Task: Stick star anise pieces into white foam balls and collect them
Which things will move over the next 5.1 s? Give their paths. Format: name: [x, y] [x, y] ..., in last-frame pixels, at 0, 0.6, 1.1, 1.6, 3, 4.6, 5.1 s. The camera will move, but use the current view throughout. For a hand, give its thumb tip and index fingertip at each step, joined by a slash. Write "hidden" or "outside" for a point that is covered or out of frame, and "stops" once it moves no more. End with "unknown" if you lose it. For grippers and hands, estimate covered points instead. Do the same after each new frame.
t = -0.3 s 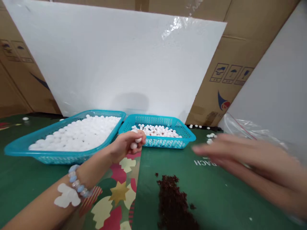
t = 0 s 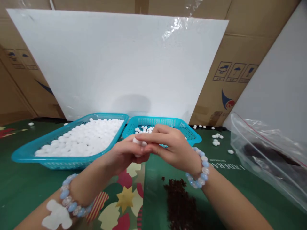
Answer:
white foam ball: [137, 141] [167, 139] [166, 144] [166, 141] [166, 139] hidden hidden
white foam ball: hidden [146, 143] [144, 138] [144, 136] [149, 133] hidden hidden
white foam ball: hidden [142, 139] [138, 137] [136, 136] hidden hidden hidden
left hand: [147, 152]/[144, 152] [146, 122]/[152, 145] [145, 123]/[153, 134] [140, 122]/[152, 125] [145, 123]/[139, 138] unknown
right hand: [143, 143]/[133, 138] [149, 141]/[143, 137] [147, 139]/[146, 132] [146, 139]/[144, 136] [150, 134]/[142, 130] unknown

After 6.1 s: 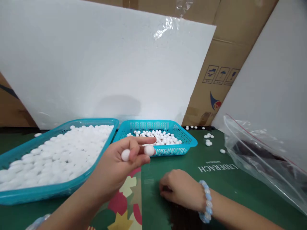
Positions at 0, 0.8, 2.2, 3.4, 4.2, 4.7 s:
white foam ball: [149, 151] [150, 151] [148, 150] [160, 158] [165, 165] [161, 157]
white foam ball: [126, 155] [126, 156] [126, 152] [131, 160] [136, 170] [135, 160]
star anise piece: hidden hidden [169, 154] [169, 159] [173, 164] hidden
left hand: [150, 153]/[133, 162] [149, 157]/[130, 166] [149, 151]/[135, 158] [162, 155]/[142, 165] [166, 164]/[142, 177] [163, 154]/[142, 168]
right hand: [164, 193]/[162, 196] [165, 189]/[163, 191] [173, 148]/[171, 163] [173, 156]/[172, 169] [176, 159]/[175, 173] [172, 158]/[169, 146]

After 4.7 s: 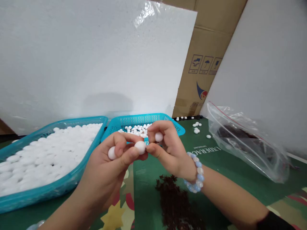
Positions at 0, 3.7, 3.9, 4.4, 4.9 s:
white foam ball: [112, 153] [112, 148] [116, 146] [117, 144] [119, 141]
left hand: [142, 144]/[121, 160] [127, 150]/[131, 147] [129, 147]/[130, 149] [125, 136]/[125, 142] [122, 139]/[118, 142]
right hand: [147, 146]/[146, 136] [157, 144]/[158, 145] [149, 138]/[159, 144] [154, 181]/[150, 177] [157, 183]/[159, 184]

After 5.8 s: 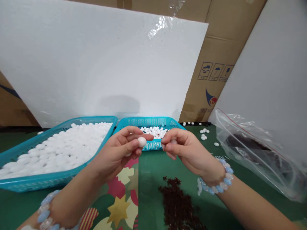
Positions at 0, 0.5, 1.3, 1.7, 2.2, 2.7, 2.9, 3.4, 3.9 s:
white foam ball: [141, 142] [147, 147] [152, 153] [155, 156] [157, 160] [158, 164] [158, 165] [157, 158] [155, 154]
star anise piece: [163, 146] [156, 154] [158, 157] [162, 159] [163, 163] [164, 166] [164, 166] hidden hidden
left hand: [144, 141]/[142, 134] [150, 151]/[149, 142] [156, 156]/[152, 151] [161, 158]/[155, 154] [161, 163]/[156, 159] [162, 167]/[159, 165] [161, 167]/[159, 168] [160, 159]/[156, 156] [157, 155]/[153, 147]
right hand: [161, 149]/[165, 145] [156, 159]/[161, 161] [157, 161]/[165, 164] [160, 161]/[169, 167] [164, 165]/[170, 173] [163, 168]/[173, 176] [163, 166]/[173, 175] [155, 159]/[153, 154] [158, 158]/[155, 155]

